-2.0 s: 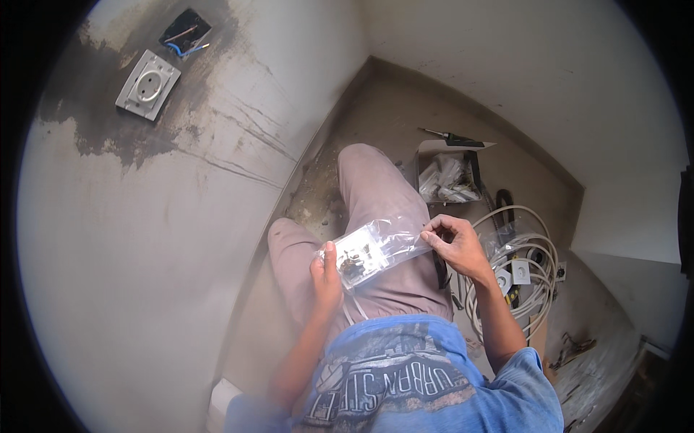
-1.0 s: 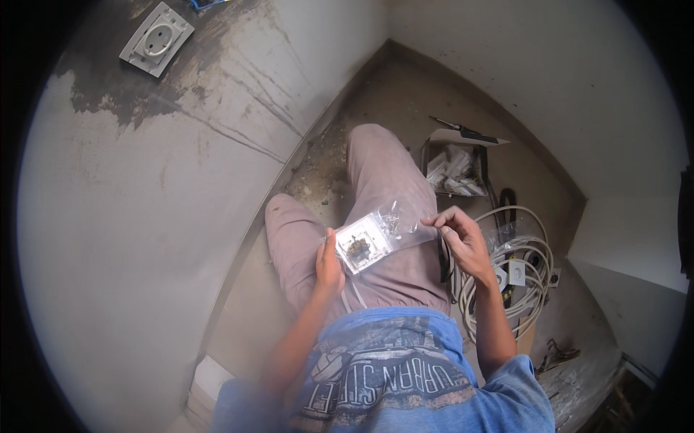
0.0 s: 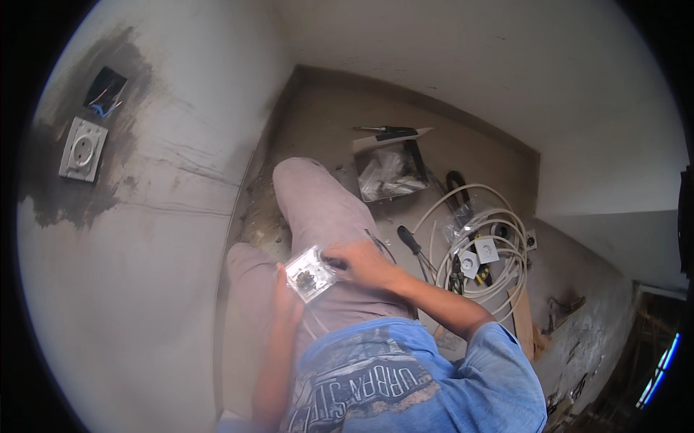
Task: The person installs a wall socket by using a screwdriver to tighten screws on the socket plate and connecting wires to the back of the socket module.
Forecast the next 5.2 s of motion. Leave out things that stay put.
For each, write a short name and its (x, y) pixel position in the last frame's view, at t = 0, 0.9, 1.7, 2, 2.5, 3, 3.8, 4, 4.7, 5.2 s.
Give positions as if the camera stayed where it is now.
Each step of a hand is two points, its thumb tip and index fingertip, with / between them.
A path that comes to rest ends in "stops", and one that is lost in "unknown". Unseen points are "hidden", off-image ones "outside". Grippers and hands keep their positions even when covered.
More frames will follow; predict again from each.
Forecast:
white socket module: (309, 276) (318, 283) (319, 275) (364, 272) (410, 258) (434, 213) (344, 242) (339, 247) (308, 261) (328, 258)
clear plastic bag: (322, 270) (334, 272) (342, 265) (362, 276) (353, 285) (397, 175) (371, 181) stops
white socket cover frame: hidden hidden hidden hidden (403, 252) (442, 202) (405, 190) (405, 183) (398, 180) (392, 177)
left hand: (278, 265)/(301, 258) (299, 271)/(309, 257) (281, 258)/(306, 251) (331, 261)/(344, 246) (333, 237)/(362, 256) (388, 184)/(382, 186) (318, 230)/(337, 213) (327, 250)/(327, 227) (292, 251)/(296, 245) (296, 247)/(313, 241)
right hand: (331, 273)/(325, 257) (348, 254)/(347, 248) (364, 252)/(365, 241) (386, 253)/(374, 249) (428, 242)/(407, 238) (439, 223)/(441, 212) (420, 187)/(415, 189) (411, 173)/(411, 171) (356, 260)/(355, 241) (349, 254)/(342, 255)

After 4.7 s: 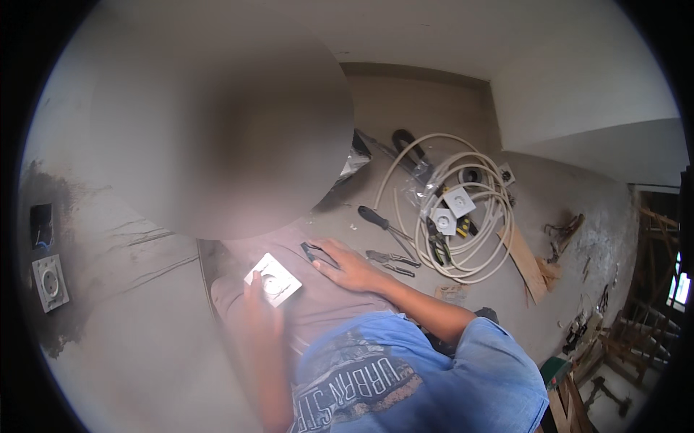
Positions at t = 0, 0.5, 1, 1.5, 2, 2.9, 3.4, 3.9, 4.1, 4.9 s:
white socket module: (273, 280) (286, 276) (277, 278) (278, 299) (272, 310) (274, 320) (183, 329) (112, 283) (102, 272) (105, 253)
brown wire: (40, 231) (40, 231) hidden hidden hidden hidden hidden hidden hidden (39, 246)
left hand: (254, 277)/(257, 269) (253, 276)/(269, 262) (251, 289)/(272, 267) (258, 300)/(251, 273) (237, 308)/(260, 277) (301, 322)/(250, 299) (203, 331)/(164, 318) (113, 289)/(102, 266) (110, 277)/(93, 261) (108, 255)/(98, 246)
right hand: (317, 265)/(311, 244) (302, 267)/(298, 268) (304, 279)/(295, 273) (302, 291)/(287, 281) (289, 320)/(274, 299) (403, 249)/(403, 243) (242, 204)/(245, 206) (54, 240)/(56, 241) (46, 243)/(49, 253) (48, 225)/(50, 219)

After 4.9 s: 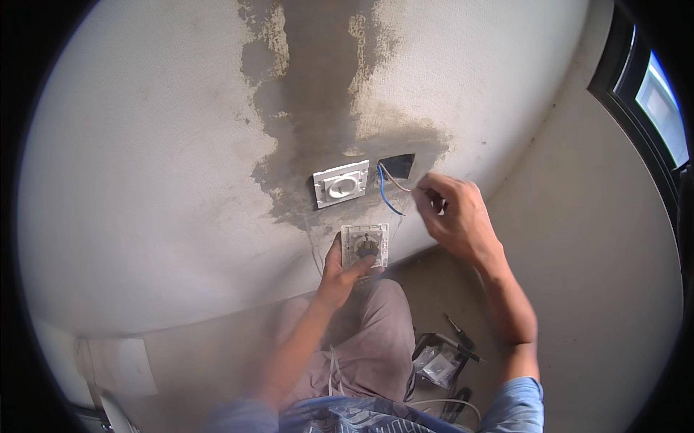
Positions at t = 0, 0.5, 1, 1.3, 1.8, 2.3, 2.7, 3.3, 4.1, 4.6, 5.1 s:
white socket module: (365, 247) (360, 241) (356, 249) (363, 246) (380, 239) (388, 226) (388, 229) (394, 233) (391, 227) (386, 217) (389, 221)
blue wire: (384, 194) (382, 189) (380, 190) (382, 188) (401, 177) (391, 183) (389, 184) (388, 185) (390, 183) (391, 186) (391, 179)
left hand: (372, 258)/(363, 228) (369, 256)/(358, 228) (372, 254)/(348, 241) (381, 254)/(355, 239) (395, 246)/(379, 229) (408, 231)/(388, 213) (410, 233)/(386, 214) (415, 235)/(390, 222) (409, 231)/(398, 214) (404, 228)/(393, 205) (375, 205)/(393, 197)
right hand: (415, 203)/(417, 201) (388, 203)/(375, 209) (382, 218)/(389, 214) (396, 210)/(403, 212) (421, 193)/(424, 191) (399, 206)/(404, 204) (396, 208)/(402, 206) (396, 210)/(402, 207) (401, 203)/(409, 203) (393, 196)/(403, 202) (394, 199)/(405, 201)

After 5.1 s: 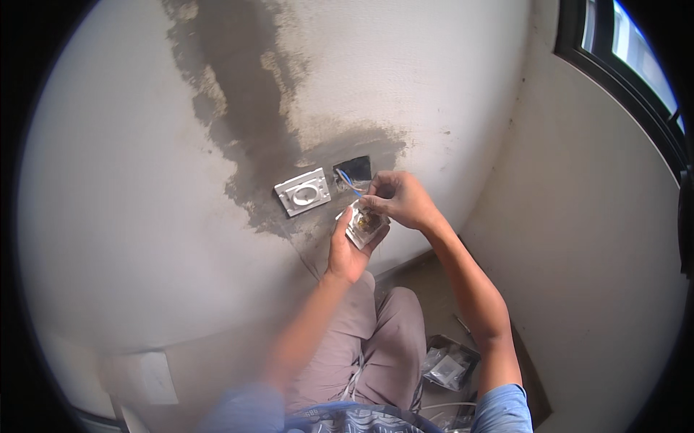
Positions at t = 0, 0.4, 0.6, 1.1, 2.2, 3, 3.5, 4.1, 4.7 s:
white socket module: (364, 223) (365, 215) (357, 207) (356, 201) (375, 219) (369, 235) (372, 233) stops
green and black screwdriver: (474, 336) (474, 336) (474, 336) (474, 336) (474, 336) (488, 304) (455, 224) (408, 208) (408, 223)
left hand: (347, 209)/(368, 200) (339, 204)/(370, 189) (338, 202)/(364, 184) (352, 191)/(373, 177) (354, 189)/(380, 189) (353, 211)/(371, 210) (364, 215)/(386, 211) (366, 214)/(389, 212) (370, 215)/(386, 209)
right hand: (364, 201)/(375, 202) (475, 282)/(469, 284) (440, 432)/outside outside (484, 323)/(492, 316) (490, 323)/(497, 308) (483, 269)/(534, 253) (439, 263)/(470, 234) (436, 281)/(467, 255)

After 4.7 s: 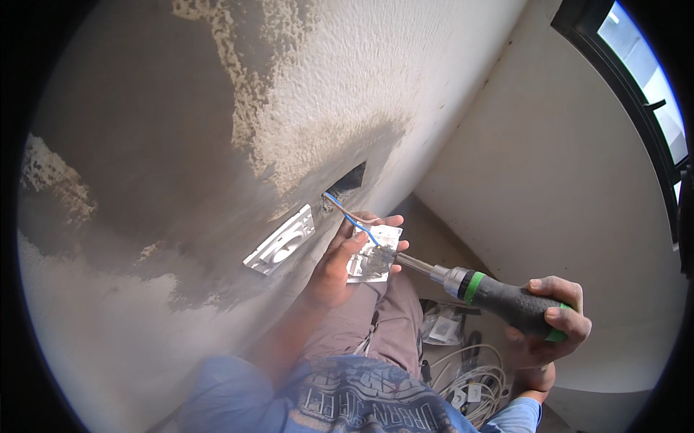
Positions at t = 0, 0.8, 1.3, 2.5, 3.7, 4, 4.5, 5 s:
left hand: (361, 234)/(377, 219) (370, 226)/(382, 218) (375, 224)/(384, 215) (382, 224)/(389, 217) (380, 227)/(388, 216) (382, 227)/(390, 218) (376, 225)/(385, 219) (377, 223)/(386, 217)
right hand: (495, 319)/(549, 311) (499, 329)/(541, 278) (510, 317)/(556, 252) (508, 318)/(545, 265) (512, 310)/(526, 278) (519, 320)/(517, 281) (505, 324)/(504, 274) (507, 317)/(487, 283)

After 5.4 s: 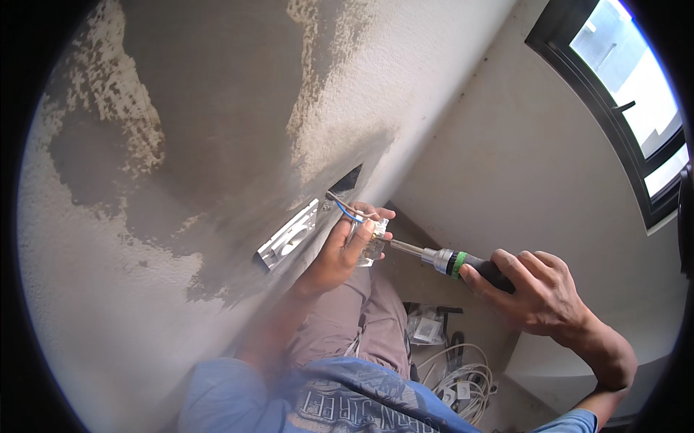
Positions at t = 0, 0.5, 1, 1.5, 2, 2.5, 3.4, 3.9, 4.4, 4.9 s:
white socket module: (371, 240) (369, 240) (364, 246) (358, 235) (376, 192) (375, 220) (373, 214) (368, 214) (366, 216) (361, 214)
green and black screwdriver: (466, 266) (464, 260) (405, 338) (376, 337) stops
brown wire: (350, 208) (350, 208) (350, 208) (350, 208) (327, 204) (335, 211) (332, 204) (335, 204) (340, 206) (340, 206)
left hand: (369, 220)/(380, 217) (369, 221)/(376, 215) (348, 242)/(372, 210) (383, 247)/(368, 220) (398, 227)/(379, 199) (336, 226)/(338, 196) (322, 211)/(336, 207) (328, 216)/(337, 210) (321, 227)/(323, 206) (337, 212)/(369, 193)
right hand: (501, 291)/(469, 271) (486, 281)/(468, 249) (415, 349)/(411, 332) (403, 258)/(402, 249) (335, 223)/(343, 215) (389, 222)/(385, 196) (390, 213)/(385, 193) (389, 209)/(374, 194) (387, 214)/(373, 195) (379, 219)/(379, 213)

